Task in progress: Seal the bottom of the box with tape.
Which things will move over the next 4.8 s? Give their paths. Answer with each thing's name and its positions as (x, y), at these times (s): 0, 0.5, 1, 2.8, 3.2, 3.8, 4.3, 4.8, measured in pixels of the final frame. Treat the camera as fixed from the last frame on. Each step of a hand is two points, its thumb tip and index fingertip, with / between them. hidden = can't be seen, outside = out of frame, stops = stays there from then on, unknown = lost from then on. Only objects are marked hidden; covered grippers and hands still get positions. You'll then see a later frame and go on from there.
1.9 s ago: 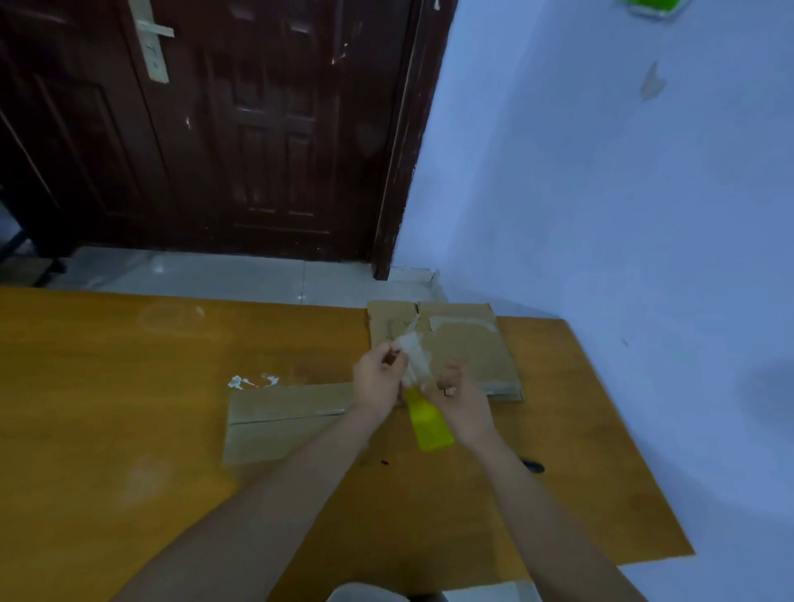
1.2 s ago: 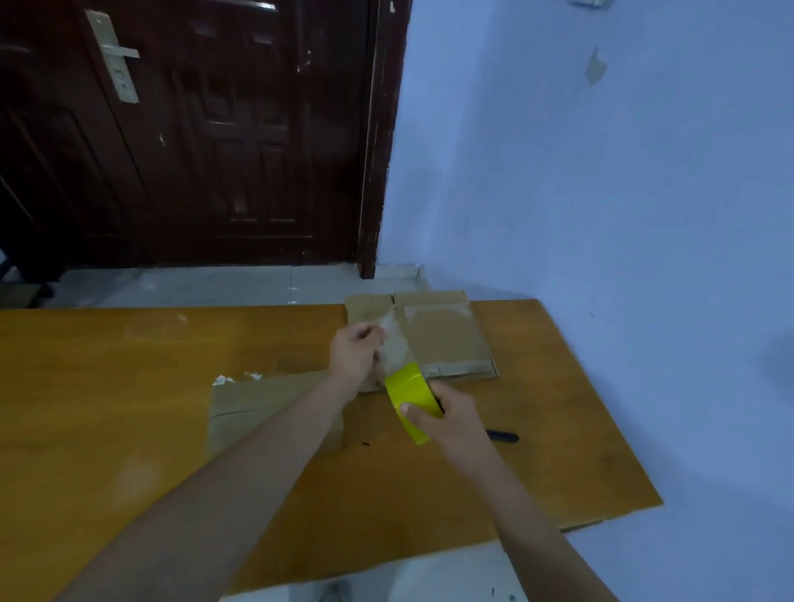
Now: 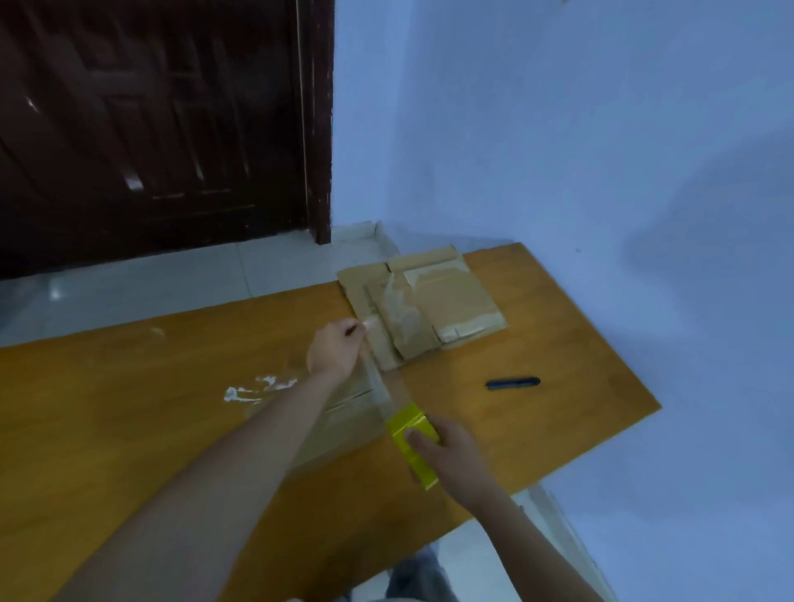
yellow tape roll: (416, 444) (420, 441) (418, 445) (414, 444) (412, 445) (414, 445) (403, 419) (405, 418)
long plain cardboard box: (325, 418) (325, 418) (325, 418) hidden hidden (340, 411) (317, 397) (327, 393)
right hand: (401, 428)/(399, 436) (416, 428)/(409, 438) (409, 427)/(405, 429) (401, 420)/(406, 420) (406, 425)/(405, 431) (407, 424)/(401, 434) (395, 404)/(395, 419) (391, 404)/(395, 421)

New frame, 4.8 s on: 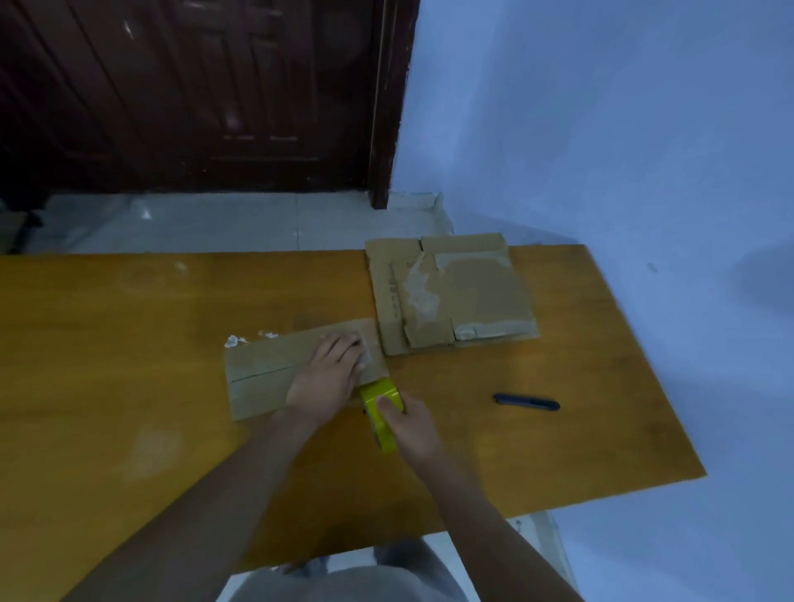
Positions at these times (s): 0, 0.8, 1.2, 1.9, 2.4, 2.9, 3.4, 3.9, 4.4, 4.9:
yellow tape roll: (383, 412) (384, 440) (411, 426) (452, 436) (448, 441) (453, 445) (462, 443) stops
long plain cardboard box: (301, 367) (313, 377) (314, 377) (320, 381) (319, 391) (333, 398) stops
black utility knife: (526, 401) (526, 401) (526, 401) (526, 401) (526, 401) (526, 401) (526, 401) (506, 395) (457, 386) (427, 385)
left hand: (362, 359)/(357, 356) (371, 397)/(356, 343) (360, 384)/(357, 333) (366, 379)/(356, 331) (364, 385)/(363, 355) (435, 420)/(388, 370) (450, 440)/(390, 368) (453, 437)/(392, 371) (455, 430)/(379, 374) (454, 422)/(381, 364)
right hand: (371, 394)/(373, 413) (370, 406)/(373, 430) (406, 418)/(400, 424) (441, 422)/(457, 440) (441, 410)/(461, 436) (449, 400)/(446, 434) (481, 398)/(480, 403) (522, 399)/(514, 390) (467, 392)/(458, 386) (449, 393)/(444, 391)

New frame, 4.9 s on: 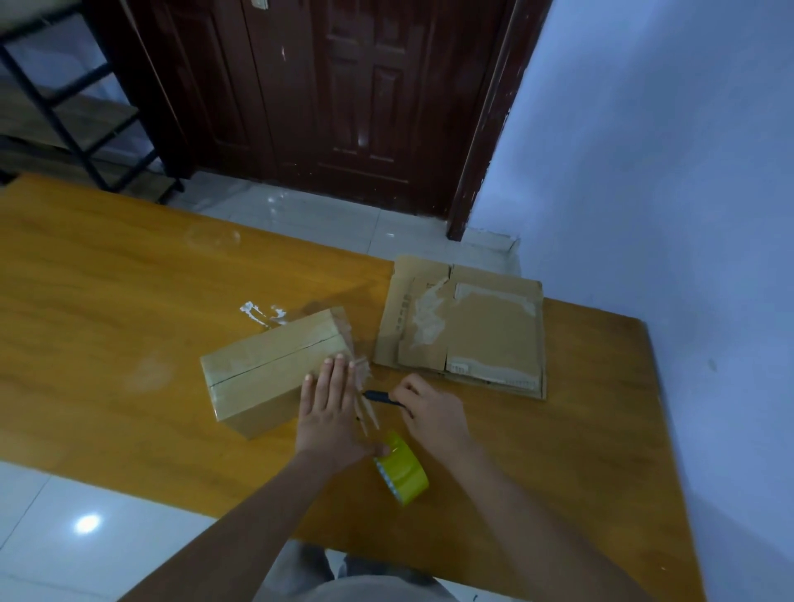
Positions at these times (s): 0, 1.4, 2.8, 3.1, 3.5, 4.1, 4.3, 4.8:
yellow tape roll: (402, 468) (402, 468) (388, 473) (378, 472) (328, 442) (322, 412) (297, 420) (297, 420)
long plain cardboard box: (277, 371) (277, 370) (238, 347) (224, 341) (228, 346) (230, 345) (230, 344) (222, 341)
black utility knife: (387, 398) (464, 446) stops
left hand: (396, 443)/(344, 359) (390, 455)/(347, 369) (293, 383)/(286, 351) (283, 389)/(271, 352) (283, 387)/(271, 349) (286, 380)/(276, 343) (286, 380)/(275, 342) (277, 353)/(275, 340)
right hand: (404, 413)/(396, 407) (369, 405)/(370, 402) (391, 419)/(390, 431) (385, 429)/(382, 437) (351, 407)/(345, 416) (326, 404)/(323, 414) (328, 409)/(329, 398) (335, 356)/(339, 343)

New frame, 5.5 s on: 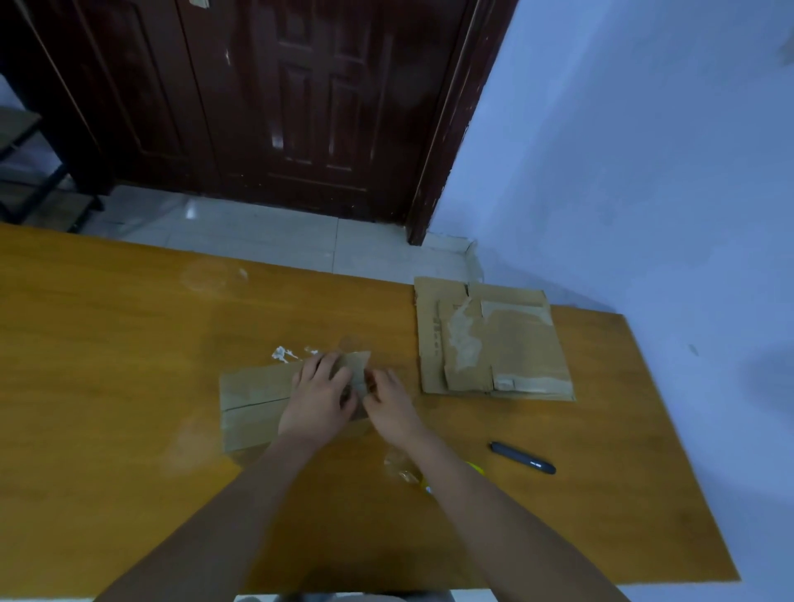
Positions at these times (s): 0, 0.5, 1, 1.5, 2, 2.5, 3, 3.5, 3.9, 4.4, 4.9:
long plain cardboard box: (294, 403) (294, 403) (294, 402) (296, 404) (297, 403) (296, 403) (296, 403) (296, 404) (298, 404) (300, 392) (321, 301)
left hand: (348, 394)/(340, 389) (351, 391)/(340, 388) (351, 390)/(340, 387) (351, 390)/(342, 386) (346, 393)/(340, 386) (348, 389)/(341, 386) (348, 389)/(341, 385) (350, 388)/(342, 385) (310, 359)/(311, 350) (208, 346)/(241, 378) (247, 275)/(243, 281)
right hand: (364, 388)/(360, 376) (369, 362)/(354, 337) (367, 355)/(357, 357) (375, 382)/(356, 373) (378, 426)/(377, 407) (380, 417)/(382, 422) (387, 447)/(385, 429) (376, 398)/(383, 395) (373, 363)/(369, 350) (365, 330)/(362, 346) (400, 280)/(385, 294)

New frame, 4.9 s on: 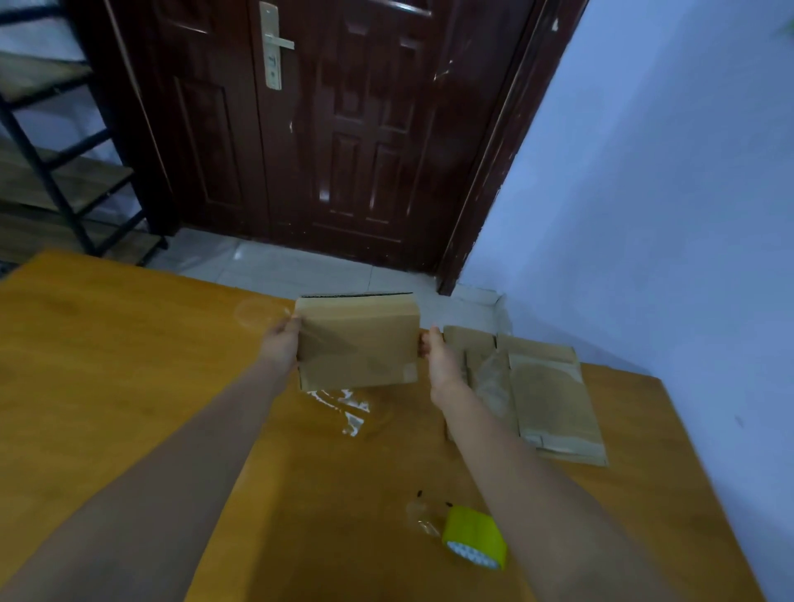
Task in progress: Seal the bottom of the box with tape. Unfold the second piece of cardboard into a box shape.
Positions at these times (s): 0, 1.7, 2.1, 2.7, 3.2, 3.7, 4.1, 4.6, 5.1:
long plain cardboard box: (359, 341) (360, 318) stops
cardboard box with old tape marks: (537, 402) (537, 402) (537, 402) (540, 399) (550, 385) (436, 377) (366, 424) (357, 428) (356, 435)
left hand: (296, 314)/(291, 319) (373, 317)/(374, 299) unknown
right hand: (433, 327)/(417, 339) (462, 350)/(462, 342) unknown

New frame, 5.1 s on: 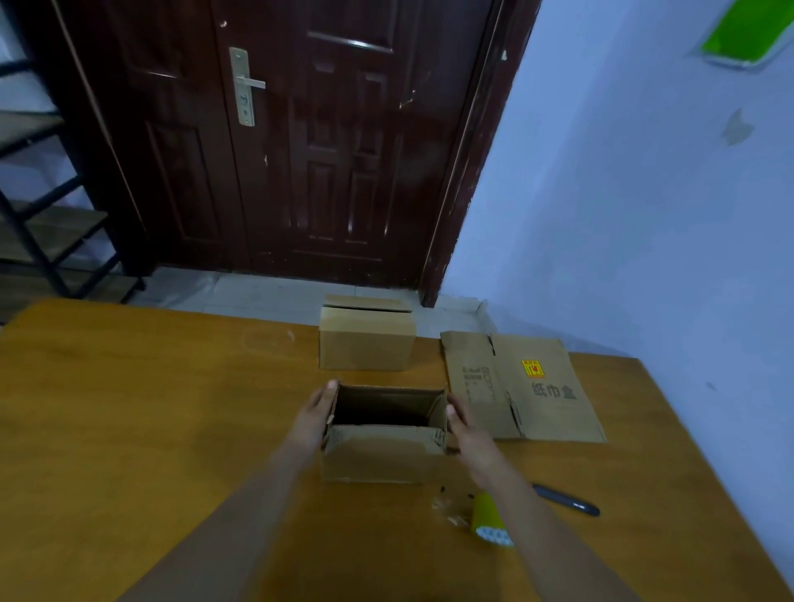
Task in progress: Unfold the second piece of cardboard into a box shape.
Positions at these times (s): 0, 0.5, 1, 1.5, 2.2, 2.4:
left hand: (334, 378)/(344, 383) (351, 395)/(363, 391) (368, 388)/(370, 356) (349, 408)/(336, 371) (348, 394)/(357, 401) (357, 409)/(356, 400)
right hand: (446, 401)/(444, 392) (444, 398)/(439, 388) (426, 418)/(436, 400) (420, 422)/(437, 402) (405, 414)/(402, 409) (411, 429)/(401, 396)

